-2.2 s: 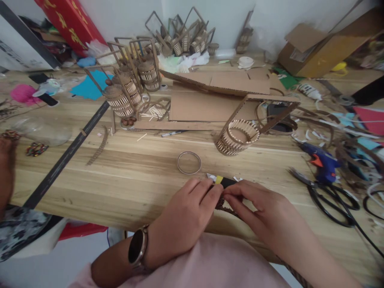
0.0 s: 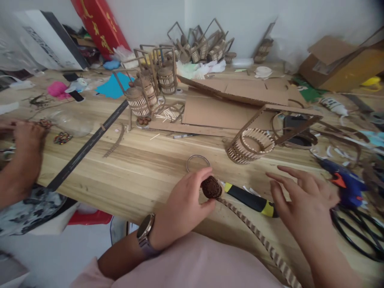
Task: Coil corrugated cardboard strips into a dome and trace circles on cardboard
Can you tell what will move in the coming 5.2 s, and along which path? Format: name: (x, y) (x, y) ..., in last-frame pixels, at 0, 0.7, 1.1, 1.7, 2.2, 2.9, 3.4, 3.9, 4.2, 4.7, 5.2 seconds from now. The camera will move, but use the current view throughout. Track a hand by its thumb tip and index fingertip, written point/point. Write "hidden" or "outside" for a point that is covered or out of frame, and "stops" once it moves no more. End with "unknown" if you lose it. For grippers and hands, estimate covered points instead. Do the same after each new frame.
coiled corrugated cardboard strip: (211, 188) (222, 180) (218, 182) (210, 182) (218, 194) (226, 211) (216, 211) (222, 193) stops
left hand: (207, 198)/(212, 171) (221, 187)/(214, 160) (225, 183)/(221, 181) (215, 181)/(217, 184) (221, 195)/(220, 199) (227, 216)/(224, 215) (216, 214)/(207, 219) (220, 191)/(222, 187) (219, 191)/(222, 192) (219, 194)/(220, 201) (217, 191)/(218, 195)
right hand: (271, 184)/(263, 177) (225, 183)/(222, 183) (223, 187)/(227, 182) (227, 201)/(227, 201) (229, 194)/(227, 192) (232, 195)/(226, 198) (215, 204)/(220, 206) (229, 191)/(227, 196) (226, 194)/(229, 202) (227, 195)/(226, 203) (231, 194)/(227, 196)

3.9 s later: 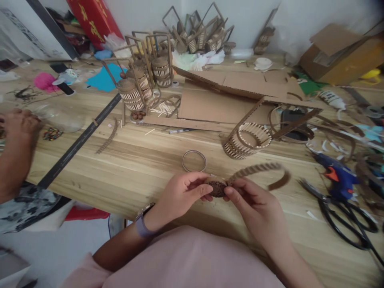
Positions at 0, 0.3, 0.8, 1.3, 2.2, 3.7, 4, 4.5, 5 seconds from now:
coiled corrugated cardboard strip: (217, 189) (217, 190) (217, 190) (217, 187) (218, 186) (216, 179) (214, 188) (216, 180) (214, 196)
left hand: (215, 187)/(217, 182) (214, 187)/(217, 188) (214, 189)/(214, 197) (212, 187)/(213, 191) (211, 188)/(217, 178) (224, 192)/(224, 164) (220, 205)/(224, 173) (228, 203)/(224, 163) (223, 215)/(228, 186)
right hand: (224, 187)/(222, 192) (221, 190)/(223, 198) (221, 191)/(221, 198) (226, 190)/(222, 191) (221, 190)/(217, 192) (220, 180)/(227, 196) (225, 188)/(229, 200) (223, 181)/(229, 196) (220, 197)/(222, 204)

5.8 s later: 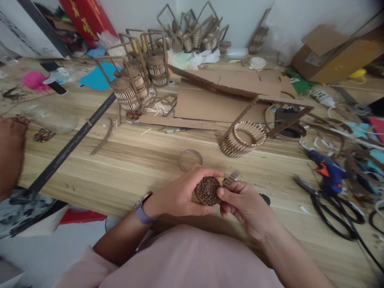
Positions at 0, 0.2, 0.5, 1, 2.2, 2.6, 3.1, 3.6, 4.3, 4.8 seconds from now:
coiled corrugated cardboard strip: (208, 190) (210, 184) (209, 186) (208, 193) (211, 183) (211, 191) (211, 183) (218, 184) (207, 187) (201, 189)
left hand: (217, 214)/(222, 178) (220, 203)/(222, 167) (219, 202)/(220, 170) (216, 213)/(222, 183) (223, 204)/(224, 165) (223, 215)/(230, 169) (216, 192)/(221, 166) (212, 189)/(223, 174) (221, 205)/(219, 177) (213, 200)/(214, 179)
right hand: (216, 192)/(218, 198) (216, 184)/(220, 197) (219, 187)/(219, 201) (219, 193)/(222, 205) (217, 186)/(222, 200) (218, 192)/(223, 205) (210, 184)/(222, 204) (210, 187)/(222, 202) (217, 184)/(213, 187) (209, 186)/(208, 190)

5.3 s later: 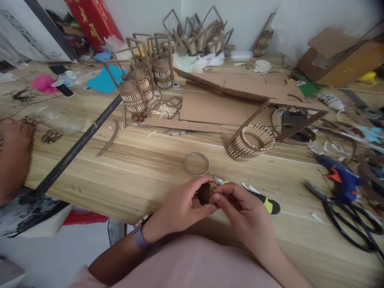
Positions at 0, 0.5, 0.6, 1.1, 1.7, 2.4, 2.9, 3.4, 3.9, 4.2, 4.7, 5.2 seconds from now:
coiled corrugated cardboard strip: (205, 194) (206, 206) (202, 204) (166, 168) (217, 208) (228, 188) (230, 183) (217, 188) (192, 188) (188, 177) (223, 174) (227, 216)
thin roll of double-sided tape: (197, 164) (197, 164) (197, 164) (197, 164) (197, 164) (197, 164) (197, 164) (197, 164) (197, 164) (208, 162) (202, 166) (220, 183)
left hand: (220, 209)/(217, 182) (210, 205)/(211, 183) (205, 204)/(206, 181) (170, 166)/(173, 157) (221, 209)/(220, 183) (233, 186)/(220, 179) (248, 196)/(228, 175) (229, 204)/(222, 179) (202, 203)/(198, 180) (197, 190)/(192, 170) (236, 190)/(228, 175) (241, 259)/(241, 219)
right hand: (215, 193)/(213, 199) (220, 199)/(220, 203) (223, 198)/(221, 202) (186, 206)/(182, 211) (238, 191)/(233, 192) (241, 178)/(236, 182) (244, 170)/(238, 174) (227, 178)/(224, 181) (206, 173)/(200, 174) (220, 177)/(211, 173) (222, 207)/(210, 210) (233, 170)/(226, 175)

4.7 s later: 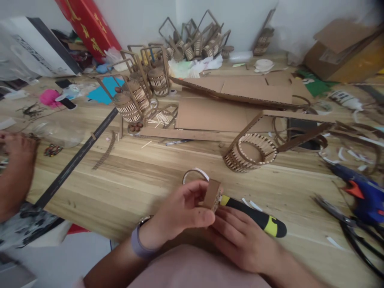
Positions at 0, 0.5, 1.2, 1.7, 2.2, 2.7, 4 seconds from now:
coiled corrugated cardboard strip: (212, 196) (215, 249) (210, 225) (214, 229) (203, 203) (209, 203) (216, 209)
thin roll of double-sided tape: (196, 181) (211, 205) (199, 193) (207, 197) (164, 186) stops
short piece of white tape: hidden hidden (216, 189) (219, 198) (236, 185) (228, 203) (227, 201)
left hand: (221, 223)/(220, 195) outside/(232, 252) (221, 260)/(222, 218) (228, 265)/(226, 222) (213, 224)/(210, 191) (220, 225)/(216, 190) (230, 234)/(226, 193)
right hand: (215, 230)/(203, 233) (226, 189)/(219, 194) (232, 197)/(218, 195) (223, 197)/(218, 200) (238, 186)/(238, 188) (233, 201)/(228, 197) (225, 208)/(221, 195)

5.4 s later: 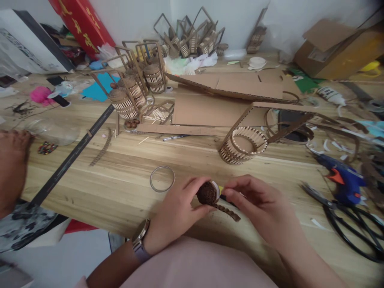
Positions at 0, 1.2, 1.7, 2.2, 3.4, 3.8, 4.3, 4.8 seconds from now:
coiled corrugated cardboard strip: (208, 193) (208, 193) (209, 194) (209, 196) (215, 202) (213, 199) (221, 207) (224, 211)
short piece of white tape: (217, 189) (214, 184) (215, 186) (215, 186) (249, 186) stops
left hand: (211, 206)/(211, 181) (212, 202)/(210, 179) (211, 203)/(211, 181) (211, 205)/(212, 181) (217, 216)/(220, 188) (218, 213)/(219, 187) (219, 218)/(227, 194) (217, 215)/(235, 197)
right hand: (223, 189)/(224, 192) (221, 196)/(217, 197) (225, 193)/(218, 198) (224, 199)/(218, 200) (284, 190)/(277, 188) (248, 235)/(252, 226) (244, 211)/(237, 214) (234, 209)/(246, 212)

